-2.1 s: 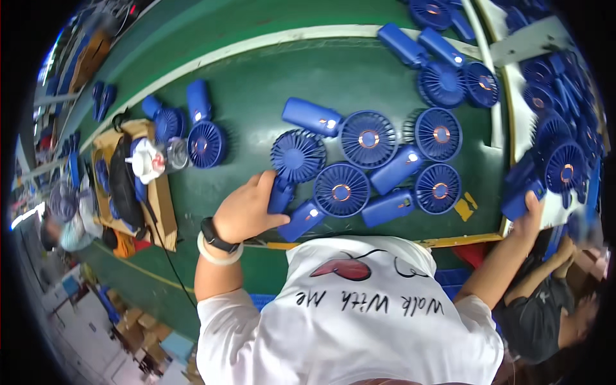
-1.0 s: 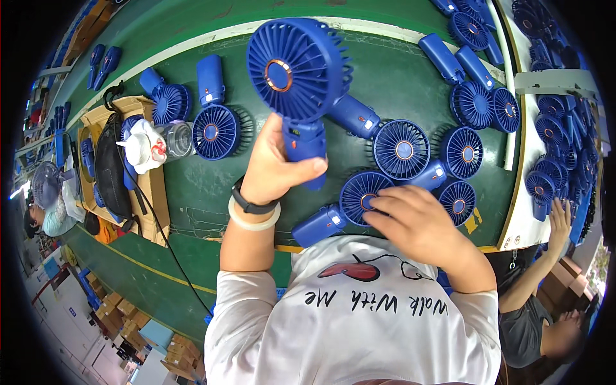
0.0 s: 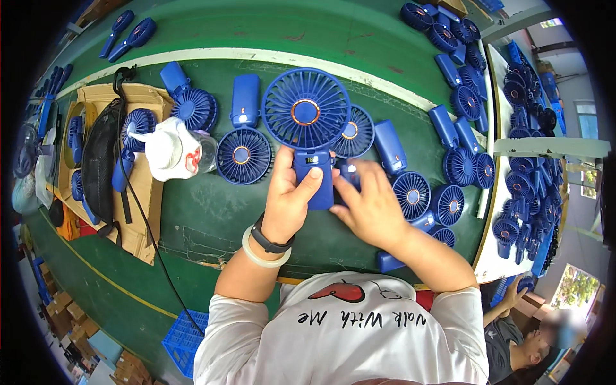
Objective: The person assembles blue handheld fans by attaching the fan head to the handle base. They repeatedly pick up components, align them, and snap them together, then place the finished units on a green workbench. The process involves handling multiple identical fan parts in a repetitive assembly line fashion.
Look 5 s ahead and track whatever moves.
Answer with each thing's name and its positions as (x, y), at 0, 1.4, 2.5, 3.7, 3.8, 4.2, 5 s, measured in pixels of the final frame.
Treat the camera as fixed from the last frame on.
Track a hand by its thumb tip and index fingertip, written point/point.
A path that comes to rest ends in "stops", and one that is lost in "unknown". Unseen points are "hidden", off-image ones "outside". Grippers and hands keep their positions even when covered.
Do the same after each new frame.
blue handheld fan: (309, 135) (304, 140) (309, 146) (310, 147) (309, 150) (309, 153) (294, 145)
blue handheld fan: (349, 152) (376, 127) (398, 131) (344, 151) (346, 155) (351, 156) (322, 137)
blue handheld fan: (402, 175) (402, 175) (402, 175) (403, 174) (404, 175) (418, 115) (393, 138)
left hand: (320, 169)/(312, 141) (317, 174)/(308, 144) (346, 201)/(341, 172) (319, 213)/(342, 159) (321, 219)/(345, 165) (327, 224)/(344, 161) (324, 201)/(325, 145)
right hand: (338, 209)/(337, 178) (396, 159)/(371, 139) (392, 161)/(389, 136) (410, 157)/(396, 145) (402, 167)/(388, 159) (424, 151)/(427, 128) (399, 165)/(394, 140)

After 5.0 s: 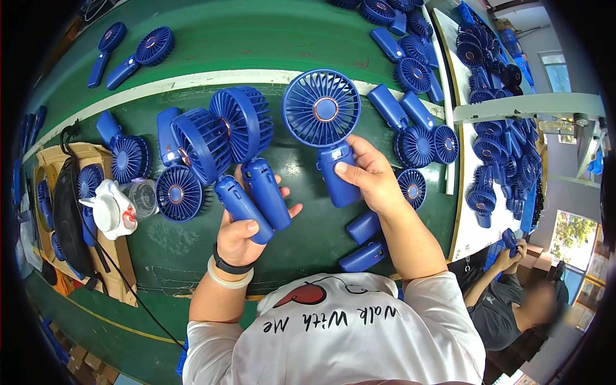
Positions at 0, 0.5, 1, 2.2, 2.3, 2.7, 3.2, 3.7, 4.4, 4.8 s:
blue handheld fan: (218, 173) (226, 175) (262, 182) (520, 208) (520, 219) (510, 203) (505, 203) hidden hidden hidden
blue handheld fan: (249, 154) (259, 154) (282, 151) (517, 196) (519, 207) (507, 199) hidden hidden hidden hidden
blue handheld fan: (328, 135) (331, 135) (293, 128) (516, 188) (518, 201) (504, 196) hidden hidden hidden hidden
blue handheld fan: (176, 171) (176, 171) (176, 171) (183, 165) (199, 166) (269, 189) (313, 120) (312, 103) (313, 96) (302, 110)
blue handheld fan: (404, 130) (404, 130) (404, 130) (404, 130) (404, 130) (404, 130) (404, 130) (404, 130) (394, 126) (388, 124)
left hand: (257, 225)/(254, 162) (268, 231)/(261, 167) (306, 236)/(297, 179) (213, 182)/(188, 156) (226, 185)/(205, 156) (258, 221)/(262, 169) (293, 148)/(321, 142) (307, 135)/(320, 119) (320, 140)/(318, 110) (319, 133)/(310, 110)
right hand: (336, 165)/(329, 137) (332, 167)/(328, 141) (313, 218)/(309, 150) (504, 215)/(495, 193) (511, 215)/(508, 209) (514, 213)/(505, 206) (505, 210)/(510, 216) (461, 158)/(461, 149) (375, 86)/(368, 72) (352, 136)/(336, 114)

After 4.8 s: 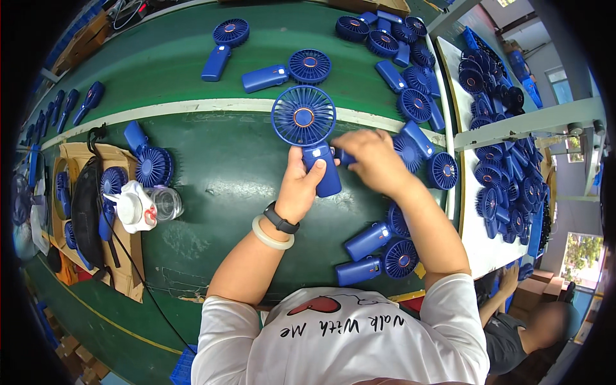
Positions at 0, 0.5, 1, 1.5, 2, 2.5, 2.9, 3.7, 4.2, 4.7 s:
blue handheld fan: (310, 138) (305, 136) (305, 135) (296, 132) (291, 128) (295, 137) (290, 138) (282, 136) (284, 140) (275, 137)
blue handheld fan: (390, 152) (387, 156) (357, 153) (372, 124) (356, 118) (358, 118) (363, 117) (314, 131) (316, 131) (300, 126)
blue handheld fan: (291, 71) (291, 71) (291, 71) (291, 71) (291, 71) (291, 71) (291, 71) (343, 65) (388, 77) (377, 104)
left hand: (324, 159)/(317, 138) (319, 157)/(314, 135) (318, 155)/(313, 135) (310, 153)/(305, 134) (314, 157)/(298, 135) (332, 180)/(324, 156) (329, 177)/(318, 139) (312, 185)/(310, 136) (319, 187)/(313, 139) (317, 181)/(305, 140)
right hand: (356, 163)/(341, 142) (393, 190)/(395, 170) (366, 183)/(375, 154) (399, 142)/(365, 134) (359, 142)/(351, 123) (357, 141)/(352, 123) (359, 139)/(354, 120) (319, 88)/(327, 80) (367, 111)/(370, 86) (364, 134)/(361, 115)

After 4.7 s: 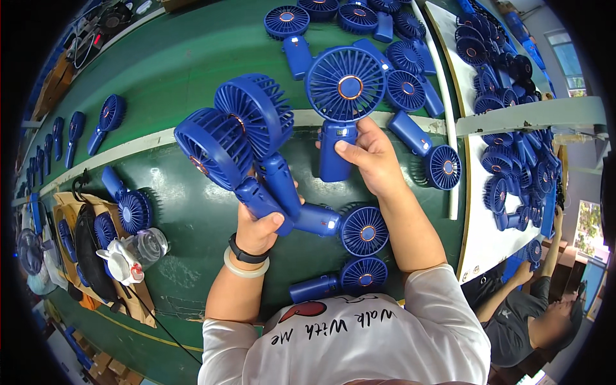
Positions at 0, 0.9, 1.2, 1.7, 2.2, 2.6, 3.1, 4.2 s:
blue handheld fan: (231, 171) (229, 186) (226, 198) (347, 218) (324, 104) (324, 107) (319, 124) (527, 238)
blue handheld fan: (265, 142) (257, 153) (258, 174) (316, 170) (359, 106) (360, 110) (356, 122) (526, 234)
blue handheld fan: (343, 111) (337, 116) (291, 141) (265, 153) (397, 110) (400, 117) (405, 129) (525, 229)
blue handheld fan: (107, 122) (107, 122) (107, 122) (107, 122) (138, 107) (183, 87) (197, 91) (474, 239)
left hand: (282, 215)/(269, 161) (285, 223)/(269, 157) (280, 236)/(290, 168) (350, 231)/(297, 170) (136, 116)/(122, 104) (172, 115)/(165, 85) (175, 125)/(189, 114) (320, 218)/(344, 172)
right hand: (336, 145)/(333, 118) (327, 148)/(330, 119) (303, 215)/(307, 149) (318, 224)/(289, 166) (413, 134)/(346, 116) (415, 137)/(338, 120) (418, 155)/(335, 145) (518, 231)/(516, 230)

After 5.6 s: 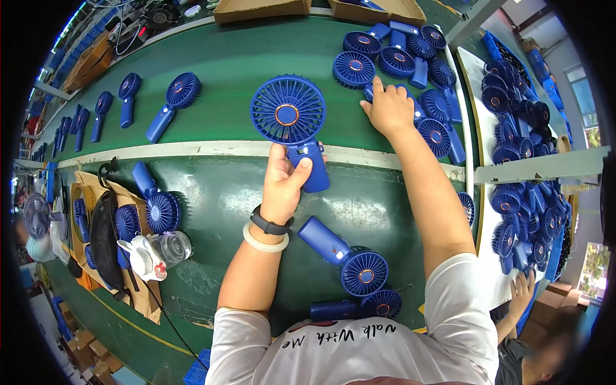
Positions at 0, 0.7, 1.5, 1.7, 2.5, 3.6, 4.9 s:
blue handheld fan: (295, 132) (272, 130) (314, 134) (317, 138) (309, 155) (336, 159) (286, 148)
blue handheld fan: (364, 82) (337, 230) (392, 127) (372, 132) (373, 132) (359, 138) (300, 121)
left hand: (310, 157)/(302, 133) (296, 147)/(289, 127) (329, 175)/(305, 143) (339, 185)/(318, 154) (341, 202)/(333, 167) (348, 211)/(349, 171) (326, 181)/(300, 140)
right hand: (372, 102)/(380, 80) (388, 243)/(336, 237) (403, 147)/(372, 134) (365, 154)/(358, 139) (360, 158)/(357, 140) (352, 171)/(349, 155) (393, 98)/(399, 76)

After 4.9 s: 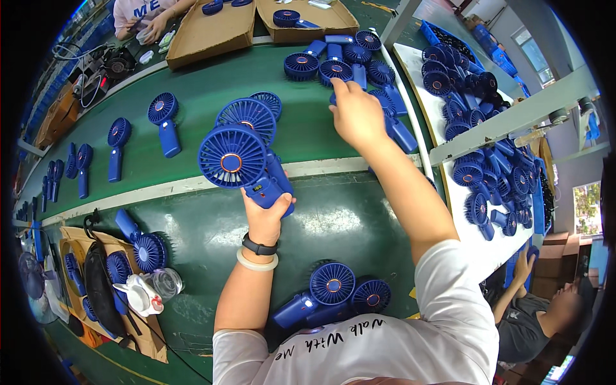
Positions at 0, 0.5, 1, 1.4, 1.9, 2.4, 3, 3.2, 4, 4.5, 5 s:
blue handheld fan: (244, 171) (239, 169) (231, 173) (238, 177) (265, 183) (325, 201) (314, 159) (310, 161) (523, 246) (507, 217) hidden
blue handheld fan: (255, 146) (253, 141) (245, 145) (257, 145) (288, 155) (320, 166) (339, 155) (336, 157) (521, 240) (504, 214) hidden
blue handheld fan: (371, 102) (352, 183) (344, 161) (344, 153) (344, 152) (320, 137) (373, 163) (369, 165) (519, 235) (502, 210) hidden
blue handheld fan: (264, 109) (264, 109) (264, 109) (264, 109) (264, 109) (264, 109) (264, 109) (264, 109) (264, 109) (372, 116) (327, 180)
left hand: (288, 195)/(259, 163) (285, 190)/(257, 163) (282, 193)/(255, 164) (290, 201)/(268, 165) (308, 219)/(295, 170) (325, 244)/(319, 192) (332, 227)/(306, 166) (330, 226)/(304, 169) (314, 191)/(313, 164) (324, 123)/(328, 128) (325, 207)/(301, 166)
right hand: (337, 107)/(338, 85) (363, 219)/(376, 191) (346, 187)/(331, 170) (333, 179)/(328, 162) (331, 178)/(328, 160) (318, 232)/(314, 174) (383, 175)/(321, 162) (380, 173)/(318, 163) (526, 239)/(517, 233) (507, 225)/(503, 226) (490, 224)/(500, 215)

